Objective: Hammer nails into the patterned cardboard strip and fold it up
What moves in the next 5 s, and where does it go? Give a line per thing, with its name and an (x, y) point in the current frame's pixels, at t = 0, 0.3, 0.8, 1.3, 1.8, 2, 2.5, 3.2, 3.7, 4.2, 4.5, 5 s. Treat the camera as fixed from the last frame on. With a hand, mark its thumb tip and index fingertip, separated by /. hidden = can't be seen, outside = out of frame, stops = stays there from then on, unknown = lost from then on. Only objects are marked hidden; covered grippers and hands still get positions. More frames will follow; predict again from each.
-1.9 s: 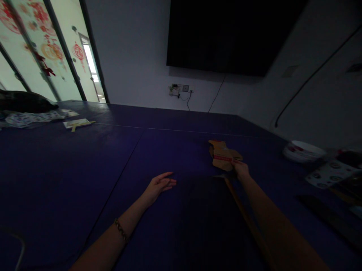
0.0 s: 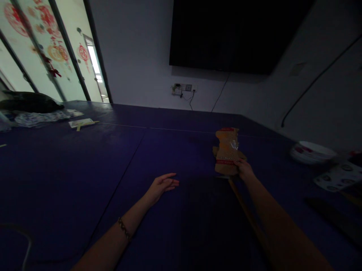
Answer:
patterned cardboard strip with red bands: (227, 151) (225, 152) (225, 153) (225, 155) (225, 156) (227, 158) (226, 159) (196, 152) (174, 164) (185, 172) (183, 180) (186, 183)
left hand: (173, 180)/(176, 175) (173, 180)/(176, 176) (173, 180)/(176, 177) (173, 180)/(176, 177) (173, 180)/(177, 177) (173, 180)/(177, 177) (173, 181)/(176, 178) (162, 170)/(173, 175) (167, 175)/(166, 168) (162, 172)/(170, 171) (174, 186)/(174, 173) (177, 190)/(177, 176)

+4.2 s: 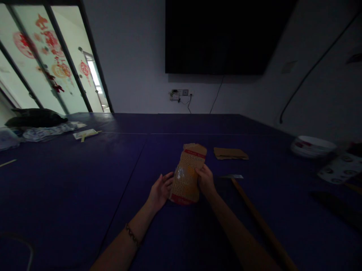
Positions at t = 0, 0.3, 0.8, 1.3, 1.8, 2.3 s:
patterned cardboard strip with red bands: (188, 174) (187, 182) (190, 185) (199, 177) (229, 182) (235, 186)
wooden-handled hammer: (252, 209) (252, 209) (252, 209) (253, 208) (270, 211) (276, 209)
left hand: (165, 176)/(173, 175) (179, 188)/(178, 176) (182, 192)/(181, 179) (194, 184)/(190, 172) (227, 186)/(222, 175) (231, 190)/(229, 184)
right hand: (195, 168)/(196, 164) (193, 170)/(192, 168) (193, 167)/(192, 170) (243, 197)/(249, 200) (259, 199)/(258, 203) (262, 197)/(262, 202)

